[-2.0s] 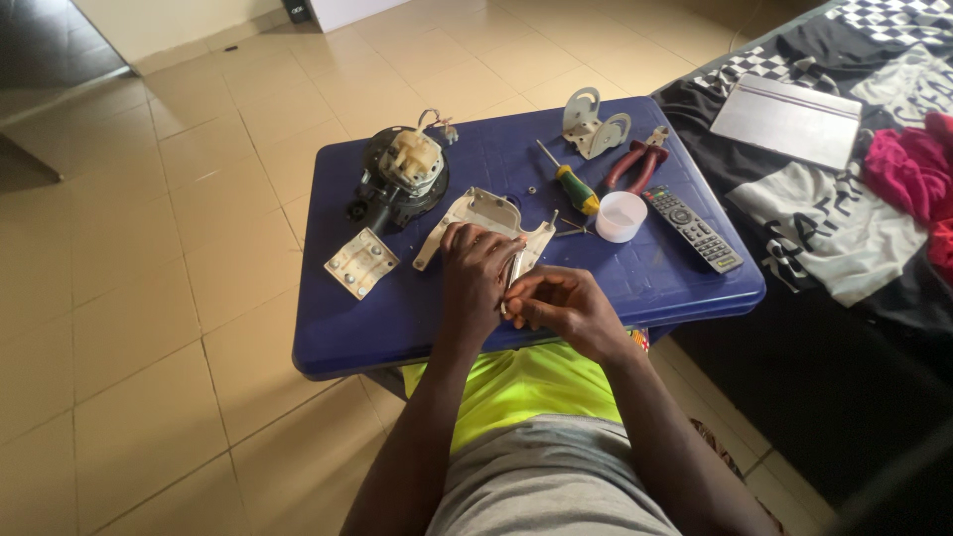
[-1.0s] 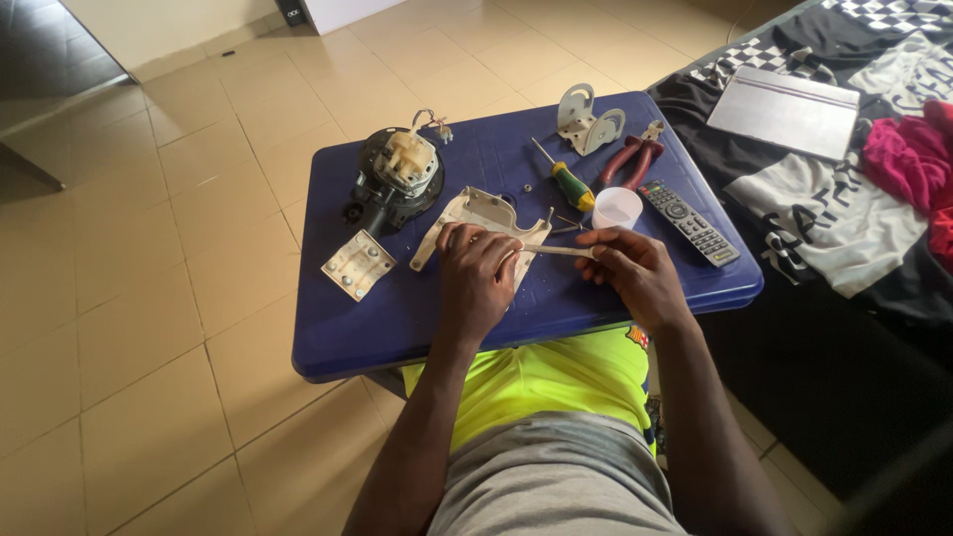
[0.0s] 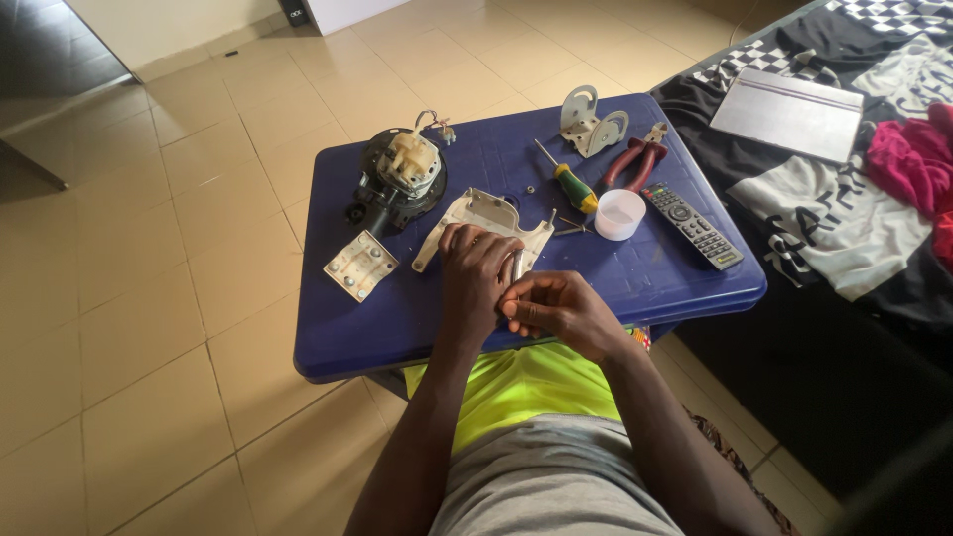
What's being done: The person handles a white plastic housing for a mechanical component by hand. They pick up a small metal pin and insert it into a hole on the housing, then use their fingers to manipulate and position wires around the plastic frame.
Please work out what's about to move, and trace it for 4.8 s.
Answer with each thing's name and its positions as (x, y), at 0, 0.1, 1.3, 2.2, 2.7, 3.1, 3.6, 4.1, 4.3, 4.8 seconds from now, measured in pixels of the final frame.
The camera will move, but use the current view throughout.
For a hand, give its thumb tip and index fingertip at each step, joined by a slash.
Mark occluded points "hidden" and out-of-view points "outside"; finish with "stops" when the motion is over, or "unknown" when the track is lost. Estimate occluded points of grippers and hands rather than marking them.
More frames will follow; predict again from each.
small metal wrench: (515, 272) (514, 272) (558, 250) (511, 275) (530, 267) (556, 255) stops
right hand: (509, 308)/(501, 307) (510, 308)/(502, 307) (592, 243)/(577, 241) (517, 308)/(504, 301) (557, 293)/(540, 291) (586, 252)/(583, 257) (590, 236)/(585, 231) (589, 236)/(587, 236) (589, 236)/(586, 234) (591, 236)/(588, 243)

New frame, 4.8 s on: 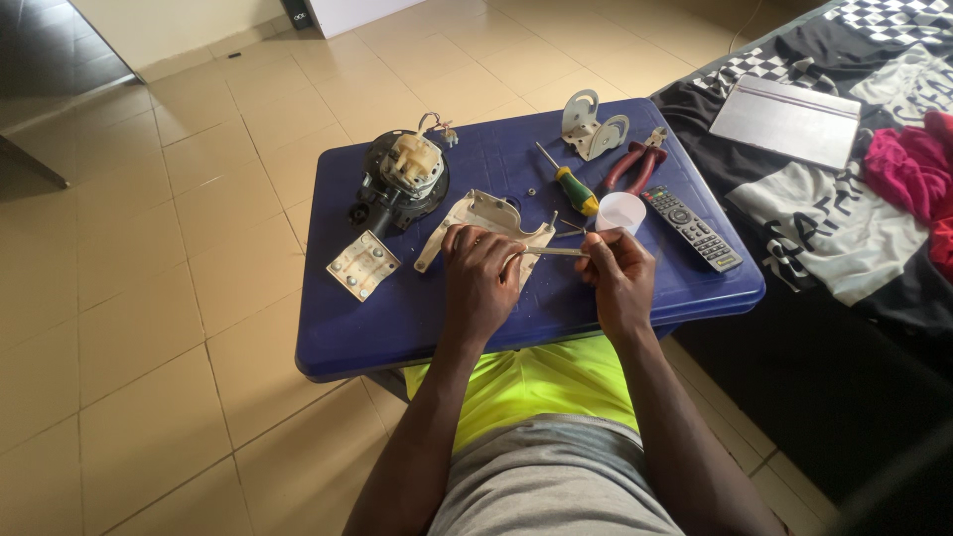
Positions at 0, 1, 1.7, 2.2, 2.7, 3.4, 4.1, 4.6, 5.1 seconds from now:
small metal wrench: (561, 252) (523, 277) (530, 272) (558, 250) (560, 248) (559, 247) (552, 264) (516, 275) (515, 275)
right hand: (592, 238)/(588, 244) (535, 290)/(525, 291) (546, 286)/(537, 283) (579, 249)/(576, 249) (583, 247)/(579, 243) (586, 241)/(580, 236) (580, 270)/(574, 265) (514, 300)/(512, 293) (514, 297)/(511, 293)

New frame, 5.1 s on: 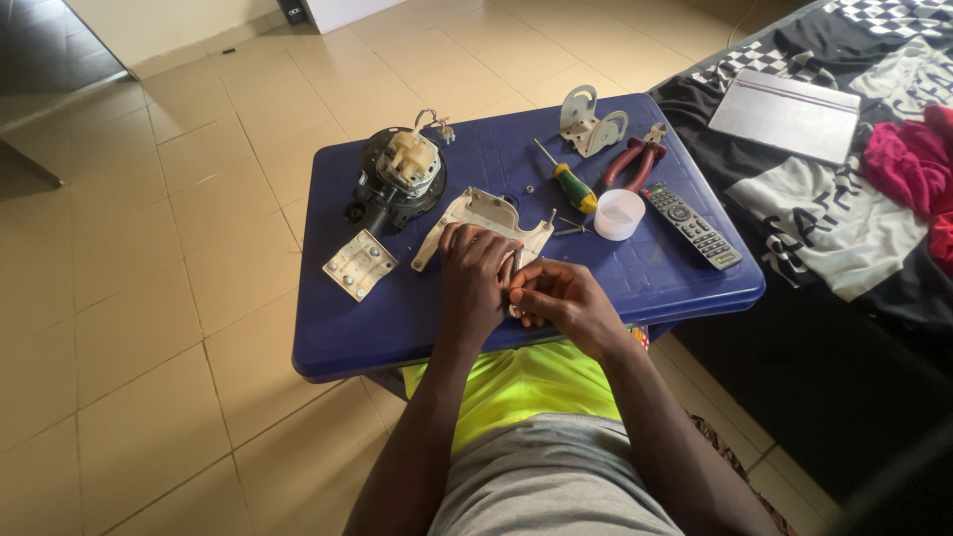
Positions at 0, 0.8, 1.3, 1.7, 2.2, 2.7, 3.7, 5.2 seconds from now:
small metal wrench: (515, 274) (557, 253) (559, 248) (550, 263) (513, 274) (533, 271) (559, 246) (507, 276)
right hand: (514, 296)/(510, 292) (585, 251)/(570, 251) (588, 240)/(581, 238) (579, 269)/(571, 265) (516, 298)/(510, 297) (558, 296)/(539, 294) (591, 241)/(581, 230) (511, 305)/(502, 299)

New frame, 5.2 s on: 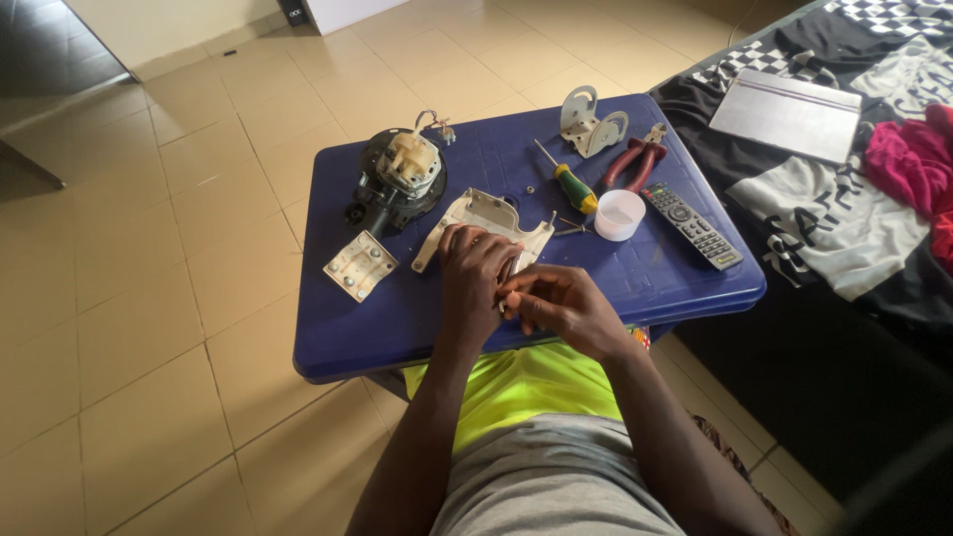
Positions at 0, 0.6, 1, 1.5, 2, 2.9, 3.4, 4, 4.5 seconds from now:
small metal wrench: (508, 277) (508, 277) (504, 276) (504, 276) (504, 277) (560, 249) stops
right hand: (511, 306)/(502, 300) (512, 308)/(505, 297) (509, 306)/(498, 291) (507, 302)/(499, 288) (507, 301)/(500, 288) (591, 245)/(584, 246) (590, 238)/(586, 234) (588, 237)/(586, 221) (590, 238)/(585, 219)

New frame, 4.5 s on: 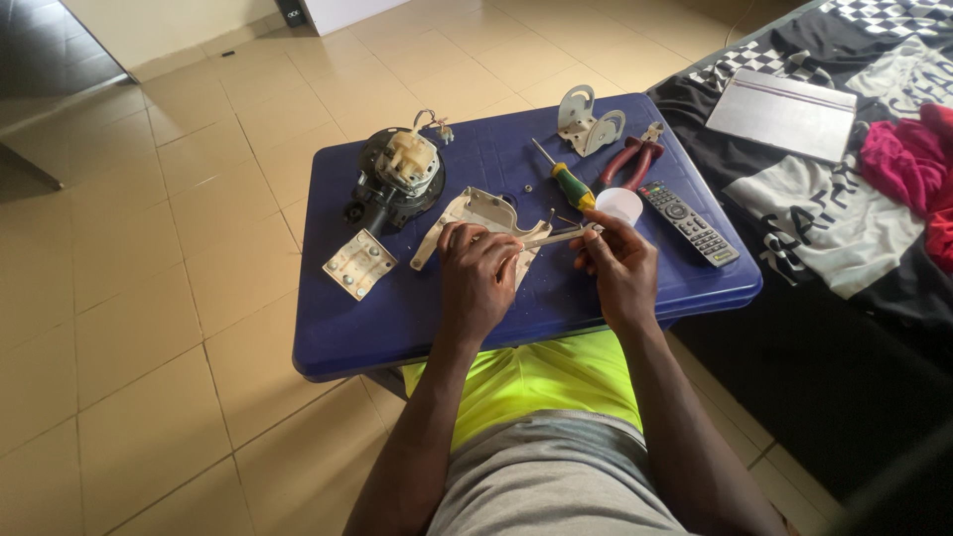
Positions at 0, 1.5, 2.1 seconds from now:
small metal wrench: (558, 238) (514, 273) (546, 256)
right hand: (589, 233)/(584, 214) (522, 298)/(513, 295) (562, 278)/(559, 269)

